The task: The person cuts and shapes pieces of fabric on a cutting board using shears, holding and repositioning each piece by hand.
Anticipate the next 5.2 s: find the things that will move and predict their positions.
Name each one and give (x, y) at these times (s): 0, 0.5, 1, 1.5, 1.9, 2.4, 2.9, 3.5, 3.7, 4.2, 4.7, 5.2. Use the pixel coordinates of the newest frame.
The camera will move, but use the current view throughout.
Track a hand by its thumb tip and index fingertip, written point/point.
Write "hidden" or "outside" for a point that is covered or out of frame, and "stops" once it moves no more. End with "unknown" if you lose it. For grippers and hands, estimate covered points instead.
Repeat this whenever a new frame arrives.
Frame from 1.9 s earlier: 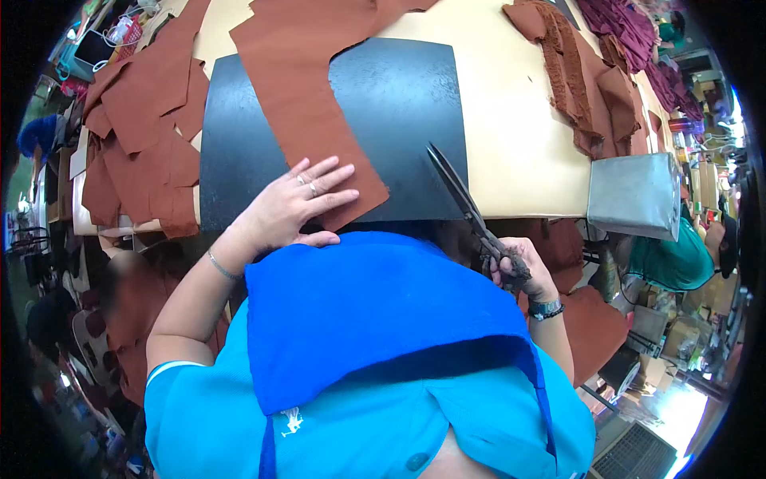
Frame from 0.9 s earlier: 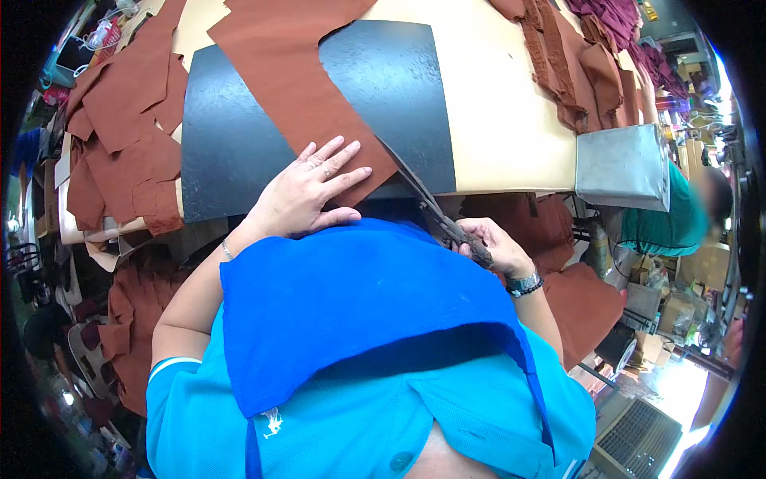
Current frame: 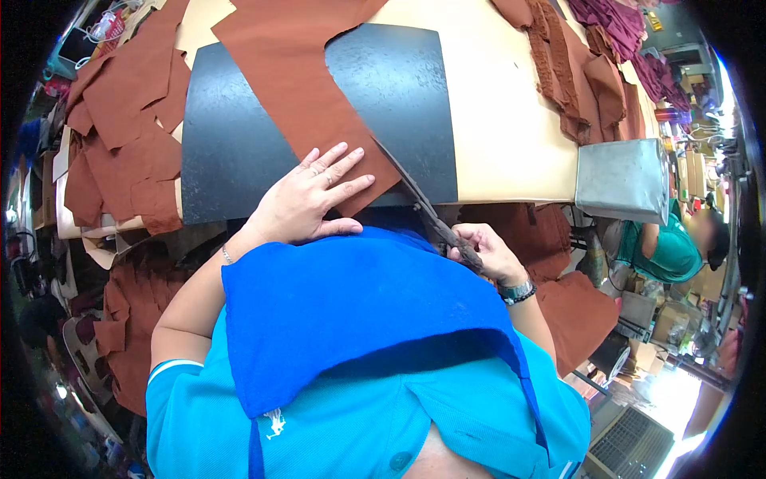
large brown fabric panel: (281, 48) (287, 44) hidden hidden hidden (303, 46) (305, 48) (307, 50) (308, 50) (309, 48) (303, 53) (298, 58)
large metal shears: (431, 216) (423, 207) (427, 210) (425, 209) (412, 200) (412, 198) (421, 205) (418, 203) stops
left hand: (358, 233)/(368, 179) (332, 172)/(315, 107) unknown
right hand: (445, 255)/(454, 257) (436, 248)/(444, 251) (441, 248)/(447, 250) (440, 246)/(447, 250) (428, 236)/(432, 240) (427, 233)/(434, 240) (440, 241)/(448, 244) (440, 240)/(443, 245) (439, 242)/(443, 245) (439, 242)/(439, 247) stops

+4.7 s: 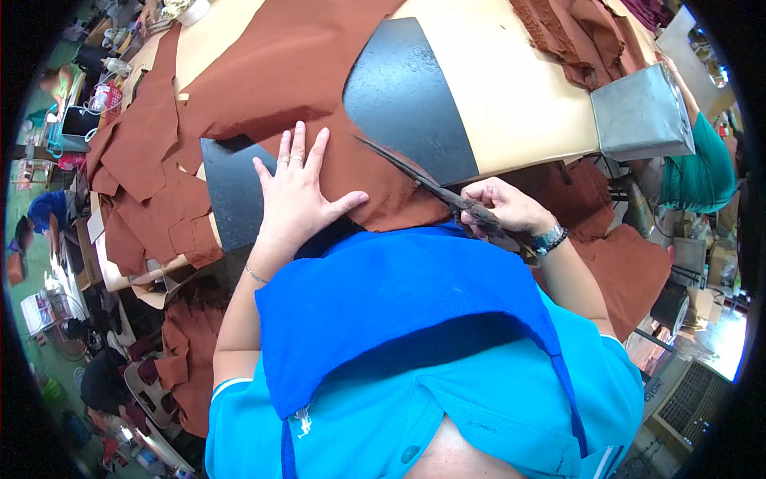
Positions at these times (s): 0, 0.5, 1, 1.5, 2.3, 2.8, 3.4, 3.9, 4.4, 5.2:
large brown fabric panel: (291, 73) (287, 79) (290, 69) (297, 71) (287, 88) (277, 79) (276, 100) hidden hidden hidden
large metal shears: (434, 188) (433, 187) (427, 179) (424, 180) (422, 177) (422, 176) (407, 168) (406, 165) stops
right hand: (461, 218)/(464, 224) (462, 220)/(465, 225) (456, 212)/(460, 217) (454, 209)/(457, 216) (452, 214)/(454, 220) (446, 211)/(453, 218) (433, 208)/(437, 216) (427, 203)/(431, 213) (424, 198)/(427, 208) (423, 191)/(426, 205)

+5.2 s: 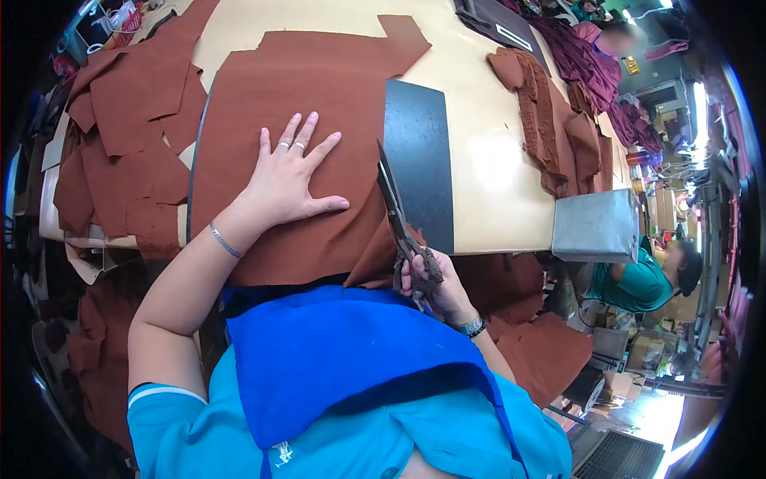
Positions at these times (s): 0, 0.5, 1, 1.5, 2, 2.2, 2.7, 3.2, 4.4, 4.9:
large brown fabric panel: hidden (297, 159) (299, 163) (301, 168) (304, 163) (306, 169) (308, 167) hidden (320, 178) (328, 180)

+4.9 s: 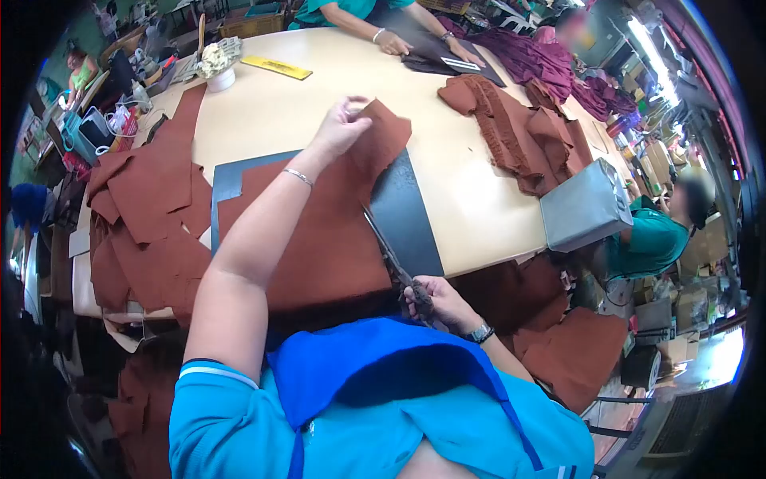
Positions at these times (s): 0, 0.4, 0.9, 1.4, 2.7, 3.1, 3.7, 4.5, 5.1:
large brown fabric panel: (323, 239) (314, 250) (316, 255) (318, 262) hidden hidden hidden (321, 263) (333, 268)
left hand: (370, 125)/(367, 106) (337, 226)/(333, 171) unknown

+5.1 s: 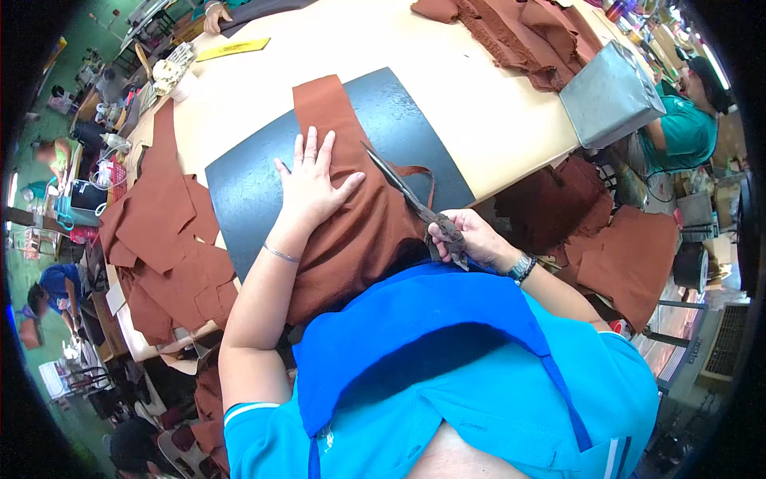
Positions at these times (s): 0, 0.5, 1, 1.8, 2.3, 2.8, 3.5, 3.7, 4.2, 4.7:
large brown fabric panel: (353, 225) (360, 226) (366, 228) hidden hidden (382, 217) (384, 218) (383, 218) (385, 222) (374, 225)
large metal shears: (415, 204) (415, 205) (414, 202) (412, 193) (408, 186) (404, 183) (398, 171) (397, 169) (393, 163) (403, 151)
right hand: (431, 226)/(433, 238) (429, 228)/(429, 239) (429, 230)/(425, 239) (424, 215)/(425, 231) (417, 204)/(422, 222) (412, 202)/(415, 219) (406, 183)/(410, 205) (403, 182)/(409, 204) (399, 174)/(403, 199) (421, 154)/(415, 184)

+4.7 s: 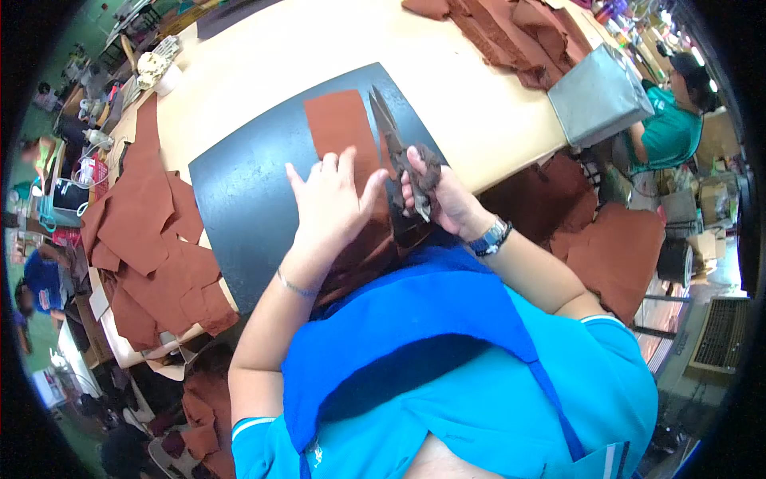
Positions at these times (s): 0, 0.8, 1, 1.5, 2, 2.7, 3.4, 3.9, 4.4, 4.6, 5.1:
large brown fabric panel: (365, 222) (325, 223) (326, 224) (327, 225) (324, 228) hidden hidden (324, 236) (295, 239) (247, 262) (177, 275)
large metal shears: (396, 146) (430, 177) (425, 173) (423, 166) (424, 164) (411, 153) (399, 148) (396, 144) (465, 110) (462, 106) (480, 93)
left hand: (379, 177)/(347, 152) (327, 207)/(340, 175) stops
right hand: (414, 149)/(407, 179) (468, 188)/(472, 204) (459, 186)/(470, 200) (458, 183)/(468, 190) (460, 180)/(466, 186) (439, 163)/(450, 170) (434, 161)/(444, 166) (427, 156)/(436, 160) (477, 134)/(486, 137) (481, 133)/(486, 135) (489, 117)/(497, 115)

